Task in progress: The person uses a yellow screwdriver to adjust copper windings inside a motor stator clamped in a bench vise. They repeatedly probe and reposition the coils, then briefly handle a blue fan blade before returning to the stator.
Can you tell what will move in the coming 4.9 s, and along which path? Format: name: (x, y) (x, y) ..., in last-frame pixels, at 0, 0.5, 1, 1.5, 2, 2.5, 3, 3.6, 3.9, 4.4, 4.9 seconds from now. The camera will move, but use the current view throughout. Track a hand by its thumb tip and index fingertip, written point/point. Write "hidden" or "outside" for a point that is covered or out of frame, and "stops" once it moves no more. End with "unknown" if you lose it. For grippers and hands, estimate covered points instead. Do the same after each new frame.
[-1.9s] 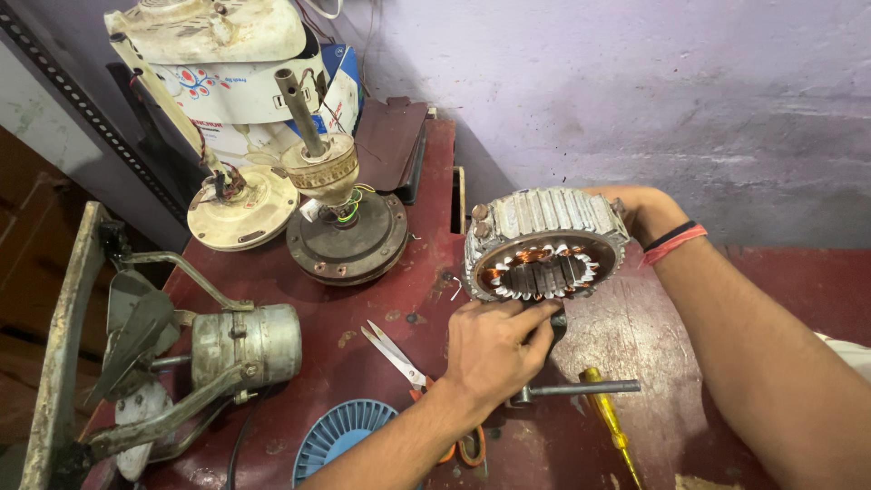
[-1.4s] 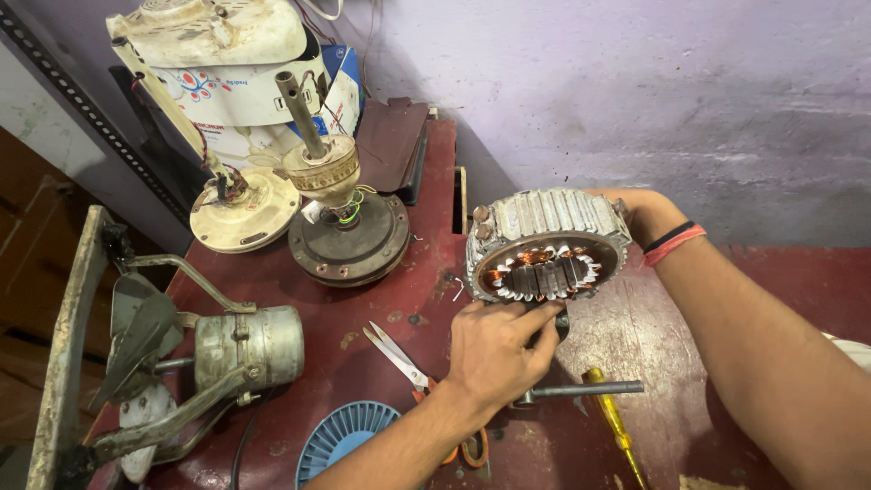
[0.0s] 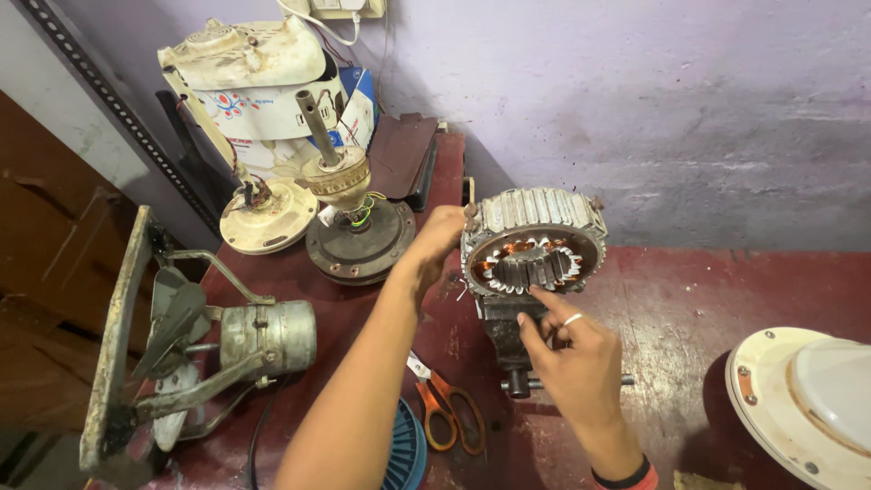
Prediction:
left hand: (482, 221)/(489, 227) (506, 242)/(521, 232) (510, 237)/(524, 230) (499, 228)/(506, 230) (518, 235)/(530, 231) (520, 231)/(533, 232) (516, 242)/(525, 241) (519, 235)/(534, 241) (518, 227)/(532, 236) (520, 225)/(531, 232) (520, 218)/(532, 223)
right hand: (523, 319)/(535, 285) (519, 315)/(526, 284) (522, 319)/(529, 285) (526, 331)/(532, 292) (534, 299)/(541, 301) (537, 299)/(539, 299) (541, 291)/(547, 292) (535, 291)/(544, 294) (538, 290)/(546, 296) (536, 293)/(542, 298) (543, 296)/(550, 295)

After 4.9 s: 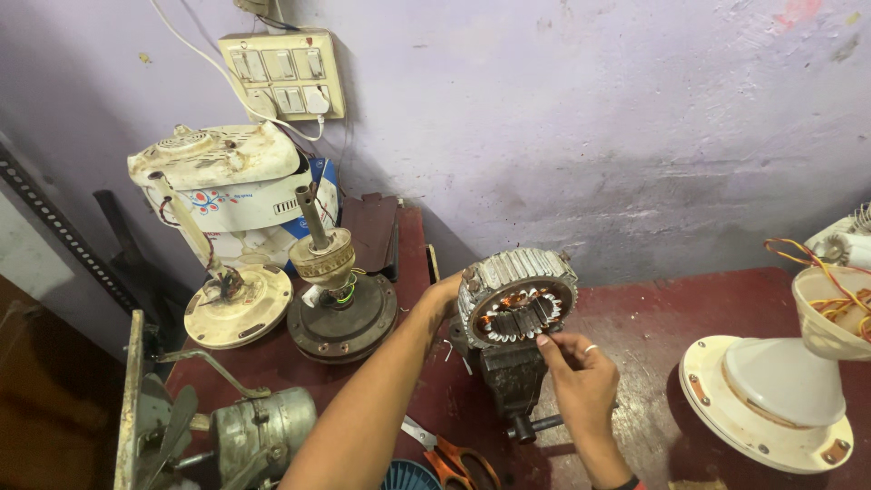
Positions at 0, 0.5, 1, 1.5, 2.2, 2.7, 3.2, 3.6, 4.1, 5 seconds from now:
left hand: (496, 279)/(505, 281) (489, 279)/(494, 278) (488, 347)/(488, 345) (520, 383)/(524, 342) (520, 383)/(522, 338) (519, 379)/(520, 348) (520, 379)/(518, 362) (521, 382)/(519, 363) (522, 385)/(524, 343) (522, 384)/(524, 344)
right hand: (542, 339)/(546, 339) (529, 342)/(531, 293) (535, 340)/(532, 297) (538, 340)/(532, 297) (534, 339)/(521, 303) (539, 340)/(526, 297) (529, 345)/(524, 303) (537, 348)/(526, 298) (537, 343)/(530, 301) (542, 339)/(536, 297)

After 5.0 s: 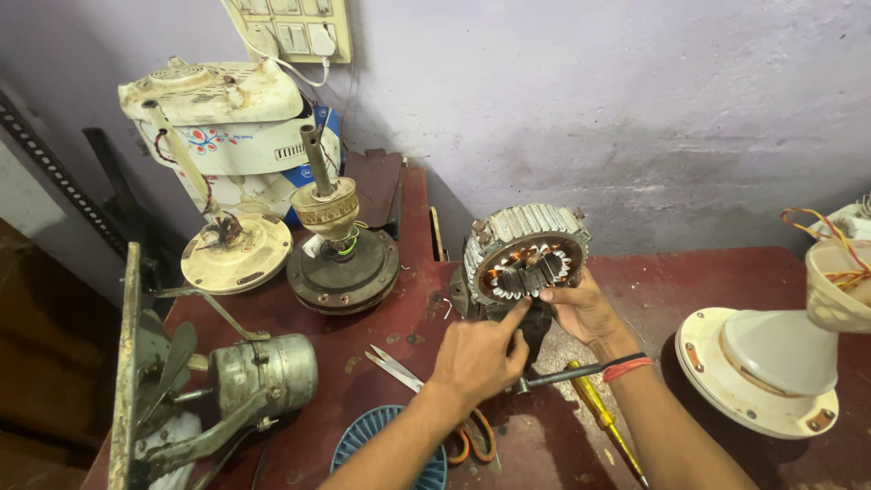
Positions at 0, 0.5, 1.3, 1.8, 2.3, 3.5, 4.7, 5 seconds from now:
left hand: (522, 336)/(527, 297) (518, 336)/(528, 294) (520, 333)/(525, 289) (525, 353)/(521, 299) (528, 351)/(523, 296) (521, 345)/(525, 296) (531, 347)/(535, 312) (546, 341)/(519, 340)
right hand: (543, 295)/(540, 254) (545, 297)/(541, 253) (544, 296)/(536, 253) (541, 299)/(532, 257) (550, 294)/(540, 257) (551, 303)/(552, 303) (541, 289)/(541, 238) (541, 294)/(535, 252)

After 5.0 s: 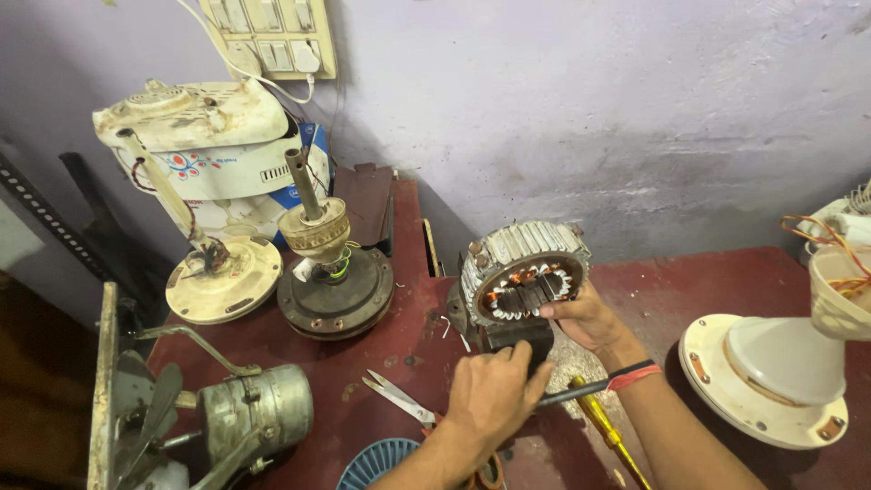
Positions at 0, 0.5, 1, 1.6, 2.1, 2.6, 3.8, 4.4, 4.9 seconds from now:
left hand: (551, 366)/(523, 365) (561, 336)/(548, 358) (555, 326)/(539, 336) (554, 309)/(540, 332) (556, 308)/(539, 325) (562, 308)/(542, 325) (541, 319)/(448, 262) (535, 319)/(487, 260) (442, 261)/(486, 259)
right hand: (543, 313)/(534, 270) (554, 301)/(535, 268) (561, 296)/(542, 268) (564, 295)/(544, 262) (553, 346)/(556, 330) (552, 329)/(548, 323) (548, 313)/(547, 320) (545, 311)/(549, 331) (547, 307)/(549, 328)

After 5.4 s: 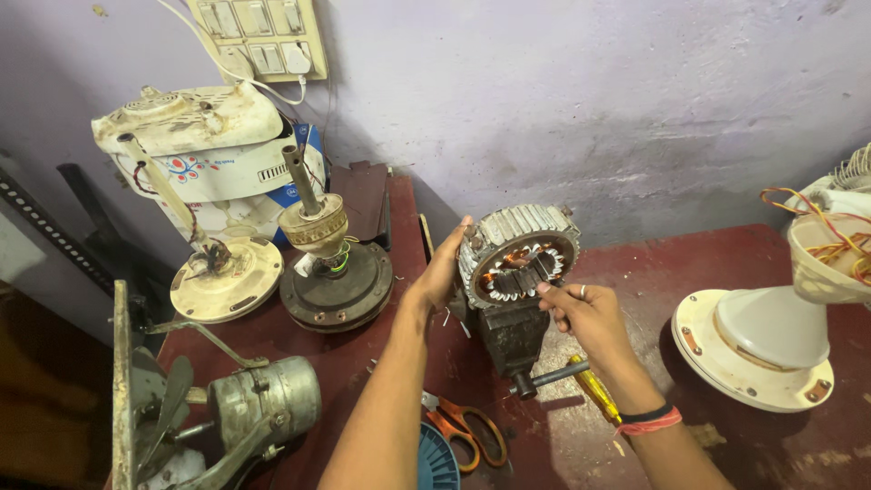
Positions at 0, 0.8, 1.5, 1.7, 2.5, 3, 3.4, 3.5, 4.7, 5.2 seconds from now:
ribbed motor stator with copper windings: (519, 256) (520, 256) (519, 256) (520, 256) (520, 256) (517, 252) (520, 254) (521, 253) (492, 246) (478, 243)
dark metal bench vise: (512, 338) (512, 338) (512, 338) (512, 338) (512, 338) (512, 338) (512, 338) (512, 338) (529, 309) (524, 311)
yellow screwdriver: (604, 402) (604, 402) (604, 402) (604, 402) (604, 402) (604, 402) (604, 402) (604, 402) (615, 408) (636, 290)
left hand: (464, 219)/(489, 228) (470, 223)/(489, 228) (471, 221)/(490, 230) (471, 220)/(499, 228) (455, 257)/(489, 227) (521, 301)/(481, 225) (521, 303)/(482, 232) (521, 301)/(477, 229) (447, 270)/(440, 259) (433, 280)/(451, 256)
right hand: (544, 289)/(544, 309) (552, 305)/(549, 324) (534, 291)/(531, 241) (537, 298)/(533, 249) (538, 301)/(529, 251) (533, 300)/(527, 253) (537, 302)/(530, 249) (537, 302)/(529, 250) (601, 430)/(613, 401) (635, 302)/(631, 287)

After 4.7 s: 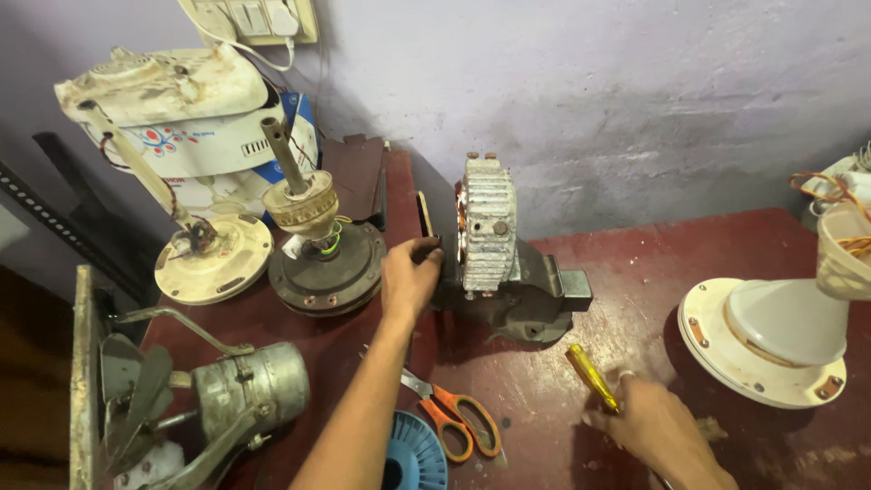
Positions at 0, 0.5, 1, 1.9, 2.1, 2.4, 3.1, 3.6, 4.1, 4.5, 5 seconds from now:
ribbed motor stator with copper windings: (487, 227) (473, 224) (476, 214) (483, 207) stops
yellow screwdriver: (608, 399) (640, 279) (591, 214) (566, 214) (564, 214) (561, 215) (585, 219) (586, 225) (586, 240) stops
left hand: (438, 252)/(432, 240) (424, 262)/(443, 237) (429, 266)/(449, 225) (493, 253)/(459, 222) (491, 251)/(461, 221) (489, 250)/(461, 223) (486, 248)/(459, 222) (485, 247)/(457, 225) (487, 245)/(458, 226) stops
right hand: (592, 421)/(607, 391) (637, 292)/(634, 275) (555, 228)/(563, 210) (548, 222)/(545, 212) (547, 222)/(544, 212) (546, 222)/(543, 212) (561, 227)/(563, 217) (550, 235)/(556, 222) (549, 247)/(559, 237) (553, 245)/(563, 237) (545, 242)/(558, 237)

